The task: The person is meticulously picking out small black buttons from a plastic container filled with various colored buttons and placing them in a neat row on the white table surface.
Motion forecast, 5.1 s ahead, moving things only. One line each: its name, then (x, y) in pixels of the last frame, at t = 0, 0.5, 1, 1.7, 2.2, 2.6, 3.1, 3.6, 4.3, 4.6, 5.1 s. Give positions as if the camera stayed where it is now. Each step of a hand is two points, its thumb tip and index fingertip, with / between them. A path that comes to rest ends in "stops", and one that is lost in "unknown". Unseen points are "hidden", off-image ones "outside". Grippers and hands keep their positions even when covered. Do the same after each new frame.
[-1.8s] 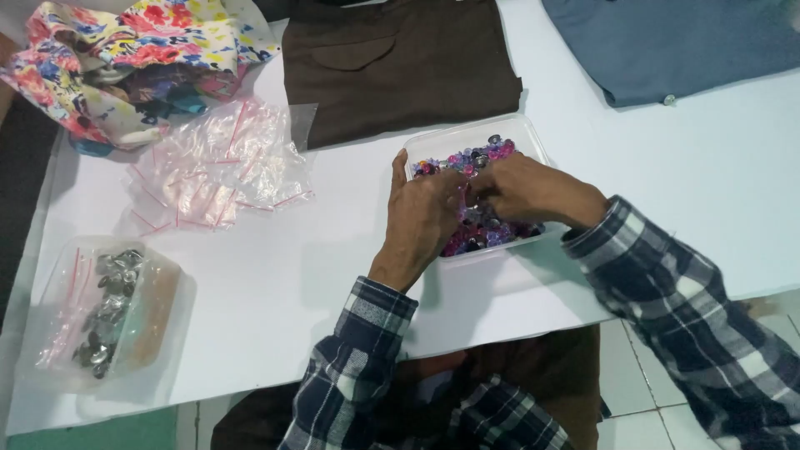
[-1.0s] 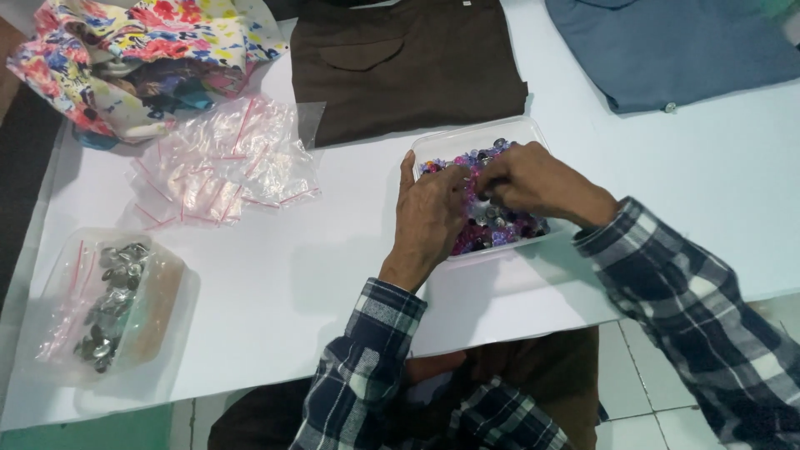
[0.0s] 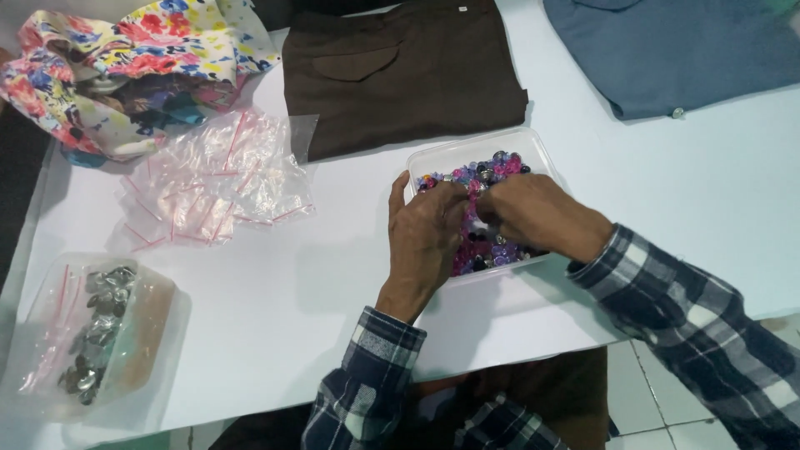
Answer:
small black button: hidden (480, 193) (411, 250) (348, 280) stops
small black button: hidden (490, 186) (420, 250) (362, 274) stops
left hand: (462, 207)/(466, 195) (477, 194)/(478, 183) (409, 258)/(406, 242) (341, 282)/(336, 266) (469, 219)/(486, 213) (460, 224)/(477, 219) (461, 229)/(475, 219) (459, 234)/(470, 222) (471, 213)/(484, 195) (482, 201)/(486, 182) (484, 206)/(495, 195)
right hand: (504, 229)/(488, 223) (496, 183)/(487, 174) (423, 263)/(409, 240) (395, 286)/(381, 266) (522, 229)/(509, 220) (519, 202)/(515, 203) (508, 212)/(512, 215) (526, 219)/(526, 212) (503, 192)/(496, 200) (503, 189)/(490, 194) (514, 194)/(510, 191)

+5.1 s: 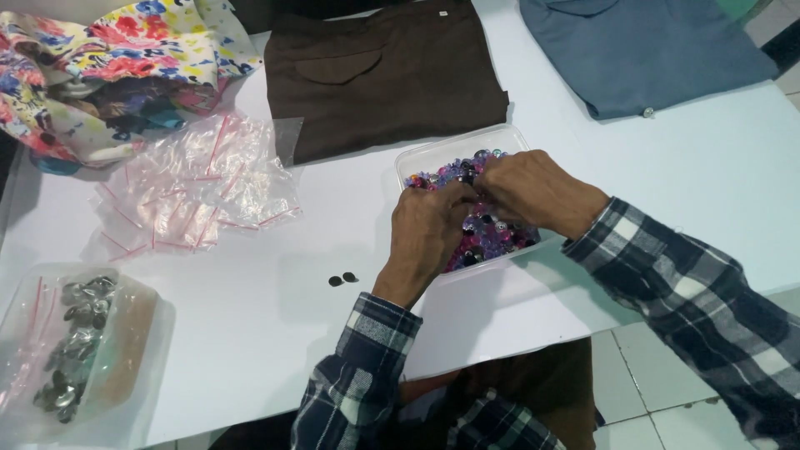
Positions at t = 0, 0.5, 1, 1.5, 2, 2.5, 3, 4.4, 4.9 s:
left hand: (468, 208)/(478, 197) (455, 201)/(466, 191) (463, 204)/(474, 196) (463, 200)/(473, 193) (461, 200)/(469, 192) stops
right hand: (496, 196)/(492, 193) (513, 213)/(505, 207) (500, 177)/(483, 162) (500, 211)/(491, 207) (495, 214)/(487, 211) (488, 187)/(479, 187) (491, 217)/(474, 210) (511, 197)/(500, 187) (506, 205)/(495, 206)

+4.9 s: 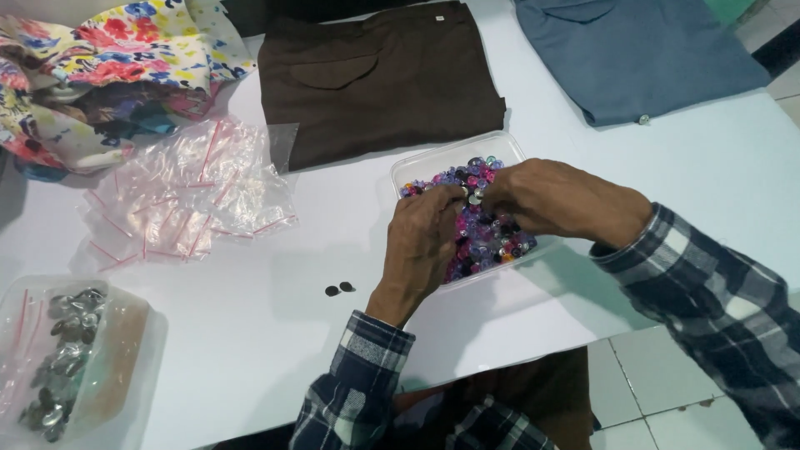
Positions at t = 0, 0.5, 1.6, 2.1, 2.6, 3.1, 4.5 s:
small black button: hidden hidden hidden hidden (469, 192) hidden (359, 325)
left hand: (454, 210)/(464, 197) (452, 203)/(462, 189) (449, 203)/(458, 189) (458, 205)/(468, 193) (456, 200)/(461, 188) (347, 324)/(341, 317) (466, 245)/(482, 234)
right hand: (504, 211)/(493, 211) (510, 209)/(490, 205) (489, 216)/(470, 215) (484, 210)/(462, 197) (464, 206)/(455, 187) (391, 324)/(374, 321) (515, 200)/(495, 200)

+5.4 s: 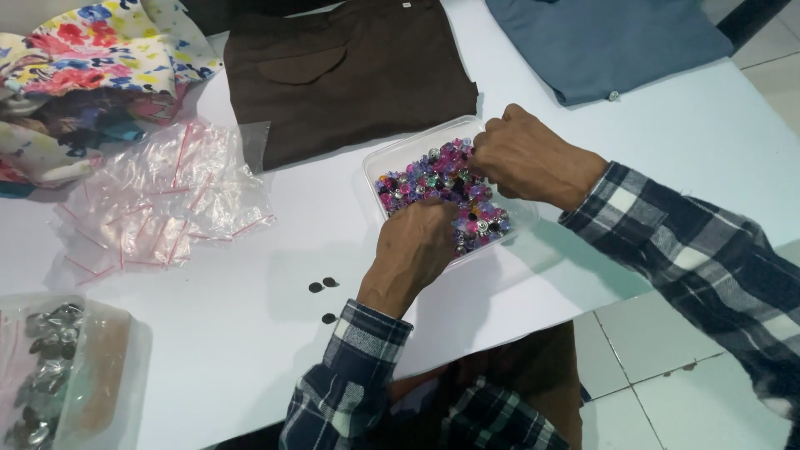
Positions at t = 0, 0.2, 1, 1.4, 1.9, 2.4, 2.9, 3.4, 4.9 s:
left hand: (443, 233)/(462, 220) (443, 233)/(463, 221) (445, 230)/(459, 223) (448, 229)/(464, 223) (410, 229)/(425, 195) (417, 225)/(431, 204) (444, 210)/(450, 192) (442, 215)/(449, 203) (431, 221)/(443, 214)
right hand: (496, 169)/(490, 166) (478, 183)/(477, 183) (492, 169)/(493, 162) (481, 167)/(481, 160) (482, 183)/(463, 171) (481, 202)/(479, 203) (452, 198)/(457, 214) (482, 203)/(478, 209) (477, 183)/(478, 179)

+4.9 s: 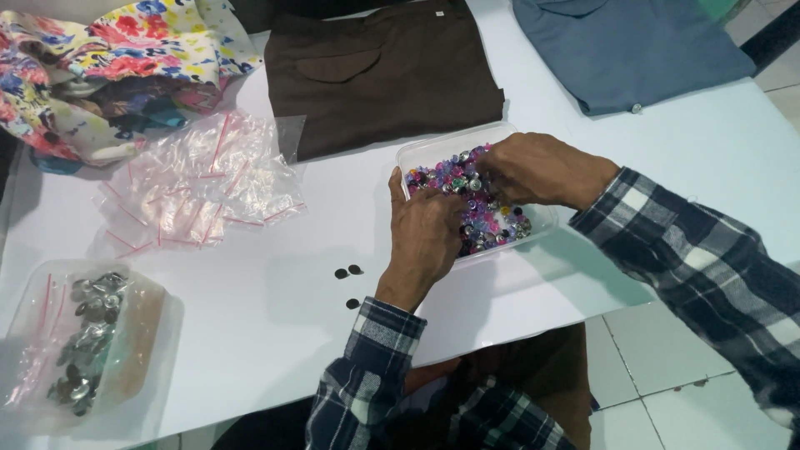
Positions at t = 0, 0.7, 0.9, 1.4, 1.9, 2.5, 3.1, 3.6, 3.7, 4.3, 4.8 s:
small black button: hidden hidden hidden hidden hidden hidden hidden hidden hidden (336, 307) (342, 290)
small black button: hidden hidden hidden hidden hidden hidden hidden (478, 195) (474, 196) (373, 302) (357, 287)
left hand: (453, 220)/(465, 214) (447, 226)/(461, 183) (445, 232)/(459, 182) (448, 228)/(459, 180) (456, 220)/(462, 183) (457, 223)/(469, 186) (471, 216)/(471, 204) (469, 206)/(472, 201) (470, 203)/(472, 198) (330, 318)/(326, 316) (336, 295)/(335, 294)
right hand: (500, 186)/(500, 182) (499, 214)/(489, 214) (498, 195)/(487, 198) (477, 208)/(473, 216) (483, 189)/(461, 193) (495, 211)/(488, 206) (478, 201)/(466, 204) (489, 195)/(471, 190) (485, 194)/(471, 188) (390, 307)/(382, 294) (370, 283)/(361, 279)

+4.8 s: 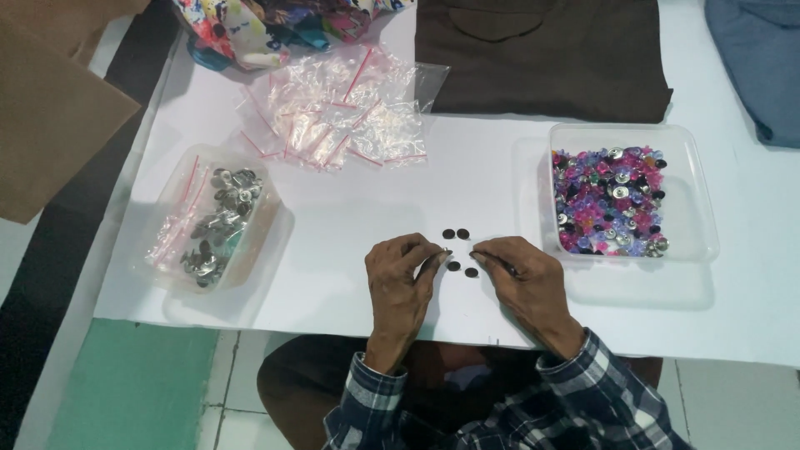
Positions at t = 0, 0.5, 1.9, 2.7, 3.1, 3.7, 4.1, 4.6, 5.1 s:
left hand: (443, 255)/(442, 254) (438, 256)/(440, 249) (466, 240)/(473, 227) (548, 223)/(570, 217) (543, 220)/(570, 213) (552, 215)/(581, 206) (582, 216)/(598, 199) (584, 210)/(601, 200) (581, 213)/(593, 205)
right hand: (480, 254)/(474, 247) (486, 253)/(478, 244) (582, 246)/(575, 235) (607, 187)/(589, 178) (614, 237)/(591, 230) (607, 201)/(581, 201) (603, 198)/(590, 221) (611, 196)/(594, 217) (602, 226)/(584, 220)

